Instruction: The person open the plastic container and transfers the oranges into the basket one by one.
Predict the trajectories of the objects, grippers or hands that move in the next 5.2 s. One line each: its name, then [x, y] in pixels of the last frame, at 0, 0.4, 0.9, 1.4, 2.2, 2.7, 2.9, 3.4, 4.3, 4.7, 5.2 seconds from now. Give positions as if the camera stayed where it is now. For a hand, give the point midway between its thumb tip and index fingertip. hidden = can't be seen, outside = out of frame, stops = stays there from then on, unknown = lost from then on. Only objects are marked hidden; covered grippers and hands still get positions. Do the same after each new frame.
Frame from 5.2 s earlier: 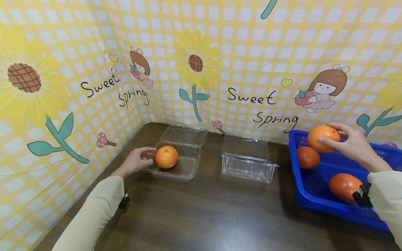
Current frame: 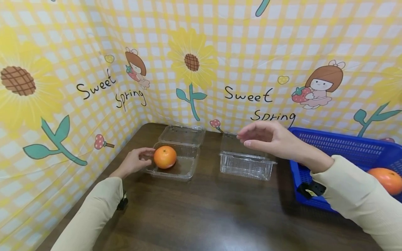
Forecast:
right hand: [236, 139] [227, 134] [205, 123] [184, 119] [164, 125] [162, 134] [164, 136] [164, 141] [161, 150] stops

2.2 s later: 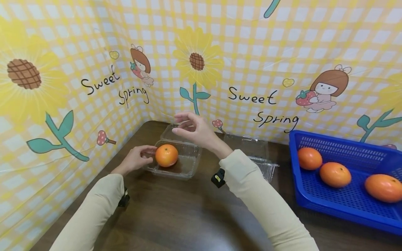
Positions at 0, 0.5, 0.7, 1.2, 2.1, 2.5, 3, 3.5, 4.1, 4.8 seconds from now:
right hand: [169, 123] [166, 132] [167, 134] [167, 139] [164, 148] [161, 150] [161, 149] [162, 151] stops

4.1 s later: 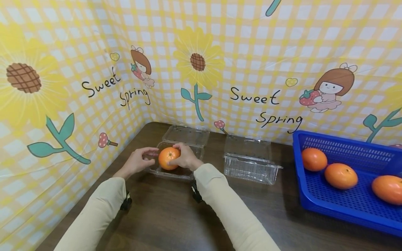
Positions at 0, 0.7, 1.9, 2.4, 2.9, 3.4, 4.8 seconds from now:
orange: [169, 158] [169, 159] [170, 157] [172, 157] [173, 158] [186, 157] [265, 129]
right hand: [164, 154] [165, 155] [166, 153] [168, 153] [168, 157] [180, 155] [262, 129]

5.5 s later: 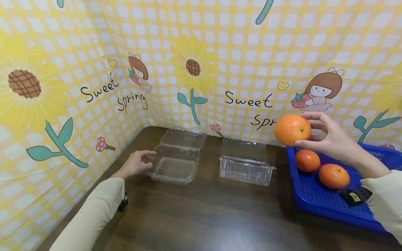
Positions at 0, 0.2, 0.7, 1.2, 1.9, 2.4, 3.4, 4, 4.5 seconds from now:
orange: [293, 130] [299, 134] [318, 141] [324, 148] [318, 156] [313, 160] [333, 193] stops
right hand: [290, 130] [297, 133] [314, 138] [319, 144] [311, 151] [308, 155] [308, 151] [308, 148] [299, 154]

